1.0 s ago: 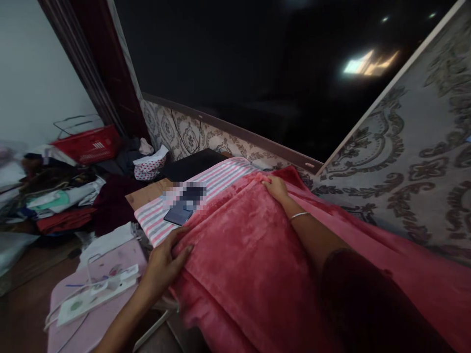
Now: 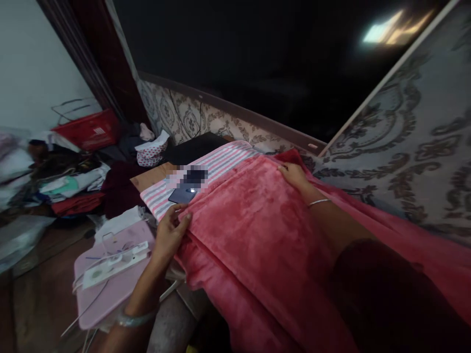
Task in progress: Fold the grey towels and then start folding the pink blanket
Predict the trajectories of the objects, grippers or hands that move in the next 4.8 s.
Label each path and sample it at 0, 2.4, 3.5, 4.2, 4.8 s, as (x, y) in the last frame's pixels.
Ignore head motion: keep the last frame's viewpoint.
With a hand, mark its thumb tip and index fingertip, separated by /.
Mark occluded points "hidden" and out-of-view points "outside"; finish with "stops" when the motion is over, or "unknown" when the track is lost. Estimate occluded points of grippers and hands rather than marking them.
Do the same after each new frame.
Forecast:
pink fleece blanket: (305, 265) (372, 298) outside outside outside
left hand: (195, 212)/(188, 207) (262, 156)/(258, 149) (269, 286)/(277, 267) (263, 288)/(270, 281) (221, 242)/(222, 222)
right hand: (279, 167)/(279, 170) (444, 259)/(444, 257) outside outside outside

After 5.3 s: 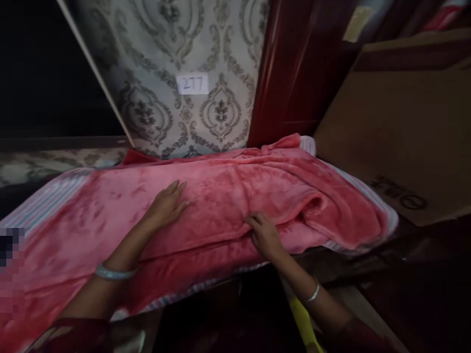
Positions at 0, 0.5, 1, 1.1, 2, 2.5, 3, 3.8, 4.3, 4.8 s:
pink fleece blanket: (210, 211) (215, 196) (221, 195) (220, 192) (212, 204) (213, 214) (211, 215) (210, 218) stops
left hand: (188, 201)/(184, 183) (208, 194)/(206, 183) (209, 193)/(206, 182) (209, 193)/(206, 182) (217, 199)/(218, 194) (277, 256)/(272, 235) (252, 248)/(255, 245) (213, 235)/(212, 224) (188, 226)/(181, 217) (188, 194)/(193, 194)
right hand: (255, 230)/(242, 221) (255, 230)/(242, 216) (259, 226)/(250, 213) (298, 204)/(293, 190) (235, 234)/(232, 229) (293, 228)/(286, 216) (286, 232)/(280, 220) (226, 244)/(229, 217) (282, 204)/(280, 202) (274, 199)/(270, 196)

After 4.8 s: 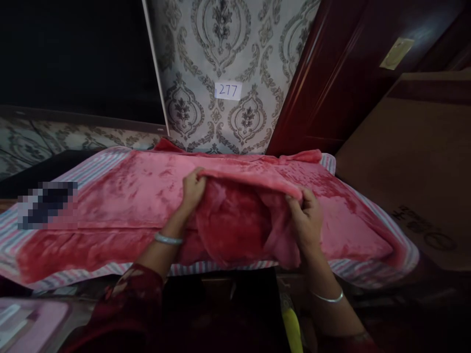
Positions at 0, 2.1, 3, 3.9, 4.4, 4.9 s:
left hand: (207, 180)/(211, 181) (230, 250)/(233, 256) (228, 254)/(230, 256) (188, 167)/(188, 164) (174, 181)/(177, 175) (181, 139)/(178, 134)
right hand: (283, 195)/(280, 193) (239, 287)/(241, 247) (231, 283)/(232, 247) (253, 298)/(241, 267) (233, 302)/(217, 273) (341, 200)/(331, 210)

